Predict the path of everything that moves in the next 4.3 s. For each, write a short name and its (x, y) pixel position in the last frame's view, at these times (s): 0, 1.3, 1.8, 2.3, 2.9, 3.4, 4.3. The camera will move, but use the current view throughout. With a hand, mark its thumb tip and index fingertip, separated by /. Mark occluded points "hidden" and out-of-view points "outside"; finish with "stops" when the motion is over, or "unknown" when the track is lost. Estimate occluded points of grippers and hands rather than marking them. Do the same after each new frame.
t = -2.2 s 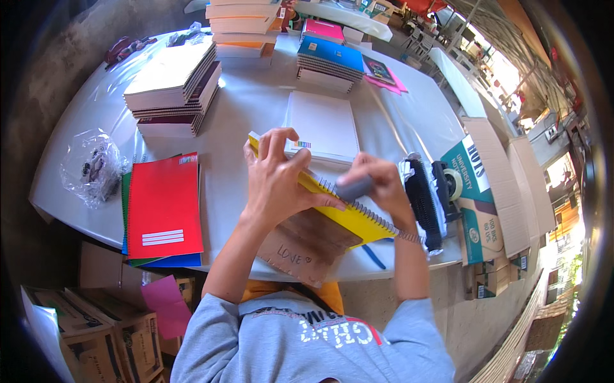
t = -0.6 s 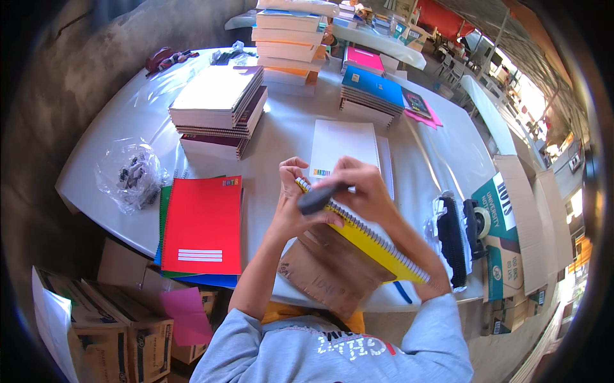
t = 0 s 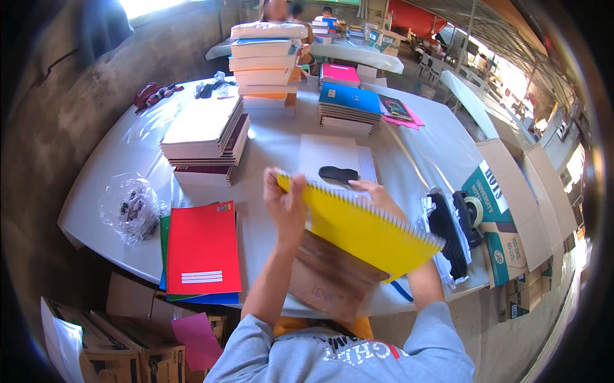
yellow spiral notebook: (357, 230) (353, 239) (267, 240) (177, 229) (206, 241) stops
black rubber pad: (339, 175) hidden (355, 177) stops
white notebook: (329, 158) (329, 158) (329, 158) (329, 158) (329, 158) (356, 168) (354, 172)
left hand: (295, 174)/(290, 178) (274, 178)/(285, 169) (165, 203)/(176, 208) (119, 277)/(106, 267) (305, 171)/(284, 159) (342, 198)/(317, 172) (337, 189)/(317, 174)
right hand: (359, 201)/(354, 180) (395, 246)/(411, 208) (306, 245)/(295, 194) (215, 220)/(195, 220) (381, 173)/(385, 165) (382, 182)/(378, 187) (381, 185)/(390, 180)

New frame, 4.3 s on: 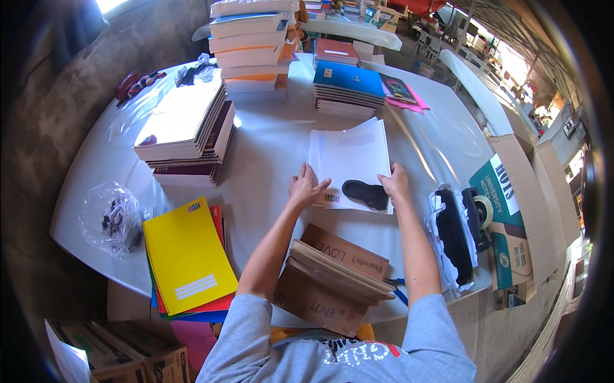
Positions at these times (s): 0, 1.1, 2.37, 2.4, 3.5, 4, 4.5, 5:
white notebook: (349, 166) (367, 166) (329, 372) (332, 353) (351, 282) (363, 208) (354, 252) (361, 248)
left hand: (330, 183)/(307, 165) (329, 181)/(315, 163) (279, 318)/(250, 245) (289, 316)/(266, 248) (290, 285)/(290, 271) (295, 226)/(293, 217) (284, 249)/(278, 244) (311, 255)/(287, 243)
right hand: (378, 176)/(389, 170) (390, 168)/(399, 156) (393, 303)/(357, 294) (390, 302)/(354, 293) (370, 300)/(377, 292) (407, 242)/(412, 224) (405, 281)/(408, 257) (448, 214)/(453, 200)

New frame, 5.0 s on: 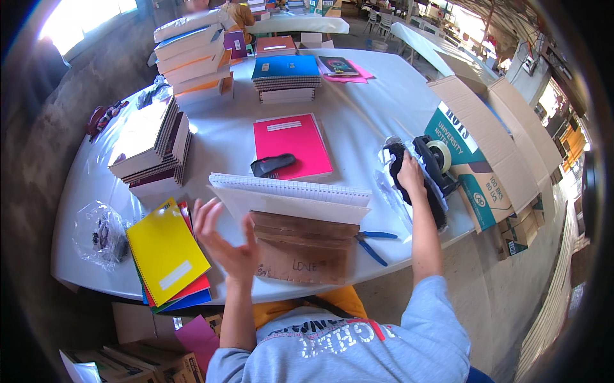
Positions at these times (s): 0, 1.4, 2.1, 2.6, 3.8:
black rubber pad: (273, 165) (273, 165) (268, 165) (395, 217) (376, 191)
white notebook: (291, 199) (287, 208) (281, 216) (281, 207) (278, 205)
black spiral coil: hidden (392, 210) (376, 236) (399, 229) (388, 214)
left hand: (249, 214)/(220, 203) (354, 217)/(324, 204) (353, 234)/(325, 227) (361, 226)/(324, 211) (353, 215)/(322, 203)
right hand: (405, 167)/(407, 152) (379, 217)/(377, 202) (287, 179)/(268, 161) (397, 216)/(392, 211) (368, 194)/(365, 185)

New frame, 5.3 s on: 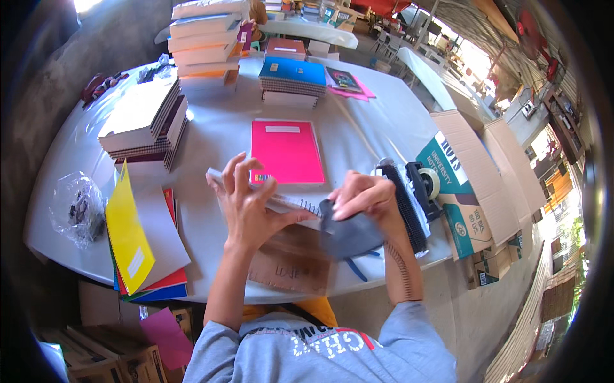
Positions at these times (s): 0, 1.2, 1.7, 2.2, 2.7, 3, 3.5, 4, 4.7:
black rubber pad: (349, 233) (302, 199) (243, 192) (224, 179) hidden hidden hidden (303, 157) (303, 157)
white notebook: (283, 204) (289, 206) (289, 214) (290, 213) (291, 188) (297, 206) (302, 196) (235, 208) (128, 237)
black spiral coil: (384, 243) (331, 210) (308, 214) (300, 211) (291, 160) (261, 210) (237, 212) (168, 236) (133, 250)
left hand: (305, 212)/(274, 185) (275, 195)/(241, 170) (260, 202)/(214, 170) (258, 204)/(211, 175) (194, 142)/(175, 147) (181, 118)/(194, 107) (197, 156)/(208, 153) (117, 198)/(126, 192) (95, 303)/(87, 292)
right hand: (345, 211)/(340, 203) (294, 188)/(279, 175) (263, 186)/(249, 181) (250, 179)/(231, 171) (306, 173)/(295, 148) (332, 168)/(317, 130) (344, 191)/(354, 146) (278, 218)/(265, 180) (167, 221)/(147, 228)

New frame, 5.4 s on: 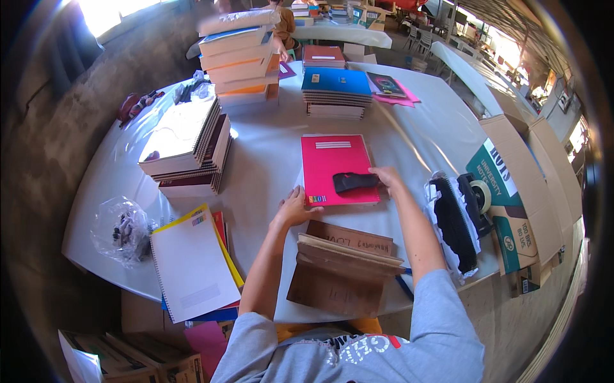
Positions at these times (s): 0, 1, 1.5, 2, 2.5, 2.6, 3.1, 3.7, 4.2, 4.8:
pink notebook: (339, 169) (351, 168) (354, 170) (365, 157) (364, 95) (372, 108) (318, 287) (355, 276) (359, 234) (342, 186)
left hand: (322, 213)/(303, 186) (336, 218)/(315, 183) (333, 218)/(316, 186) (332, 219)/(316, 185) (305, 170)/(262, 129) (290, 150)/(223, 107) (292, 281)/(282, 265) (313, 285)/(306, 267) (298, 264)/(289, 241) (296, 230)/(284, 209)
right hand: (368, 169)/(369, 174) (379, 171)/(383, 168) (380, 175)/(384, 172) (389, 158)/(395, 153) (402, 89)/(396, 81) (426, 92)/(421, 78) (368, 288)/(361, 277) (387, 287)/(397, 273) (408, 275)/(421, 257) (401, 235)/(413, 220)

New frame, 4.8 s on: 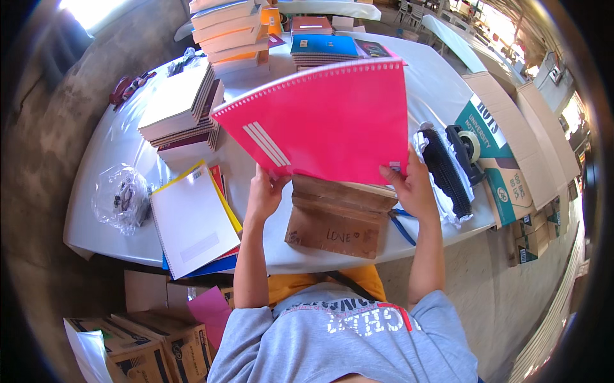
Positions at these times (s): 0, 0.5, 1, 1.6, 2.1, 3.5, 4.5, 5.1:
black rubber pad: (344, 145) (344, 145) (344, 145) (344, 145) (344, 145) (350, 146) (429, 184) (406, 189)
pink notebook: (324, 124) (331, 174) (329, 164) (341, 163) (338, 167) (332, 177) (333, 170) (325, 167)
black spiral coil: hidden hidden hidden (433, 170) (428, 173) (426, 197) (447, 202) (436, 200)
left hand: (285, 175)/(272, 155) (283, 199)/(274, 179) (419, 194)/(400, 149) (408, 182)/(396, 170) (409, 184)/(393, 171) (394, 201)/(371, 189) (393, 194)/(365, 180) (389, 193)/(366, 149)
right hand: (385, 161)/(395, 147) (429, 156)/(433, 148) (445, 146)/(443, 137) (427, 174)/(426, 161) (421, 179)/(420, 166) (361, 149)/(352, 139) (419, 184)/(417, 181) (405, 172)/(397, 164)

